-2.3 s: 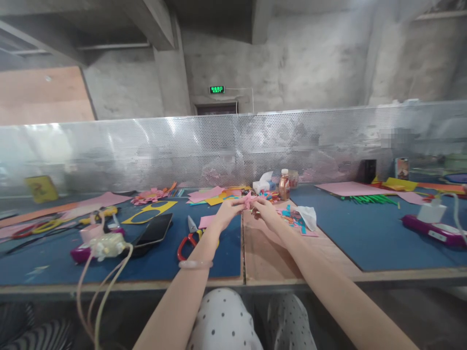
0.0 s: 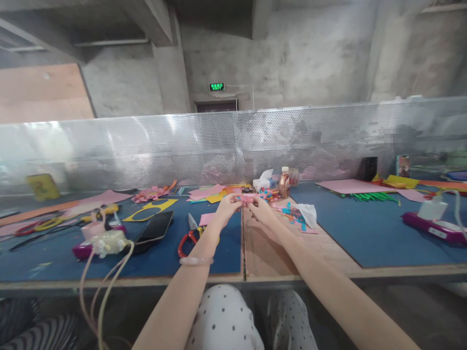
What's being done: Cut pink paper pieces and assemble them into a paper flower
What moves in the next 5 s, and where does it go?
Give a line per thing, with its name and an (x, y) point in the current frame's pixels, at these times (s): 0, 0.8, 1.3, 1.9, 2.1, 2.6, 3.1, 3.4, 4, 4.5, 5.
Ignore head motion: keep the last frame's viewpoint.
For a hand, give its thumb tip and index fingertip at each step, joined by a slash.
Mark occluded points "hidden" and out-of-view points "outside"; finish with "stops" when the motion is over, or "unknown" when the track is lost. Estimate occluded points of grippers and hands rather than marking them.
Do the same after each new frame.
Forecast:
right hand: (249, 204)/(250, 206) (247, 200)/(245, 199) (249, 198)/(247, 200) (250, 200)/(249, 204) (250, 201)/(249, 204) (247, 200)/(244, 200) (249, 200)/(250, 195) (250, 198)/(251, 196) (251, 197)/(249, 200) (251, 198)/(249, 200) (248, 199)/(245, 200)

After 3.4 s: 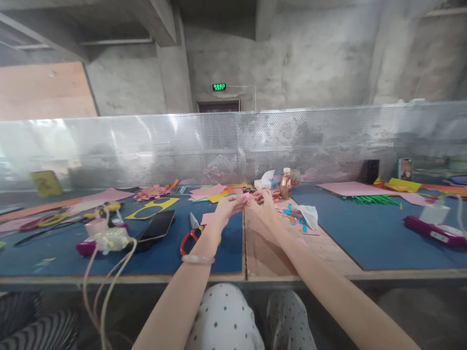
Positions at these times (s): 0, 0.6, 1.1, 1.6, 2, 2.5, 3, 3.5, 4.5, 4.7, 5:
right hand: (252, 198)/(253, 197) (252, 198)/(251, 200) (252, 199)/(251, 201) (250, 200)/(246, 200) (249, 201)/(244, 202) (250, 203)/(243, 204) (253, 207)/(241, 204) (253, 198)/(249, 199) (250, 200)/(247, 202) (249, 203)/(247, 206) (250, 203)/(248, 206)

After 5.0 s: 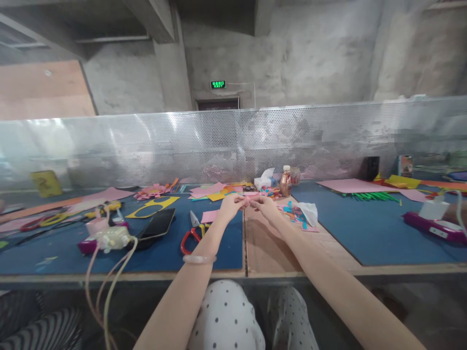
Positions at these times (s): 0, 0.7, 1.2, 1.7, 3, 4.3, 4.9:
small folded pink paper piece: (247, 201) (250, 204) (252, 207) (250, 212) (250, 213) (246, 211) (246, 212)
left hand: (252, 199)/(249, 202) (249, 206)/(250, 208) (254, 205)/(253, 209) (255, 214)/(256, 216) (253, 216)/(254, 216) (245, 210)/(245, 209) (248, 211)/(244, 211)
right hand: (250, 201)/(248, 204) (249, 202)/(249, 204) (253, 201)/(252, 206) (249, 207)/(250, 211) (247, 206)/(250, 214) (249, 211)/(246, 211) (246, 212)/(246, 214)

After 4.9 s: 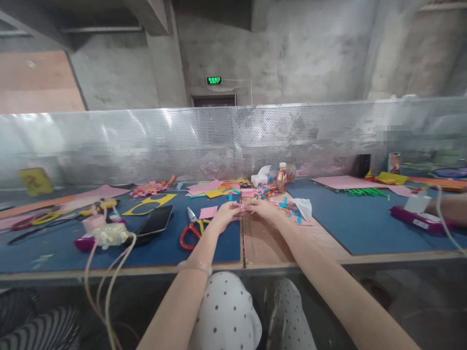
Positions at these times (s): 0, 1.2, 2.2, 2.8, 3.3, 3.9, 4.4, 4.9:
left hand: (245, 207)/(242, 207) (248, 211)/(243, 211) (242, 203)/(239, 204) (239, 202)/(238, 206) (236, 200)/(236, 204) (236, 199)/(236, 202) (238, 200)/(237, 201) (245, 205)/(240, 204)

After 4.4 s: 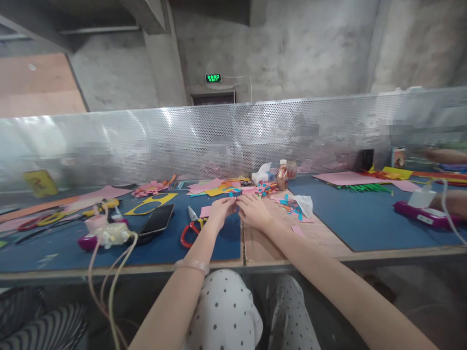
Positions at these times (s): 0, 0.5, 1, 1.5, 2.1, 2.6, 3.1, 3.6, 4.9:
left hand: (238, 198)/(237, 199) (245, 203)/(241, 202) (248, 209)/(240, 200) (246, 208)/(241, 200) (247, 206)/(244, 204) (246, 206)/(246, 207) (246, 208)/(246, 208) (247, 207)/(247, 207) (241, 204)/(242, 206)
right hand: (239, 208)/(236, 205) (242, 202)/(239, 203) stops

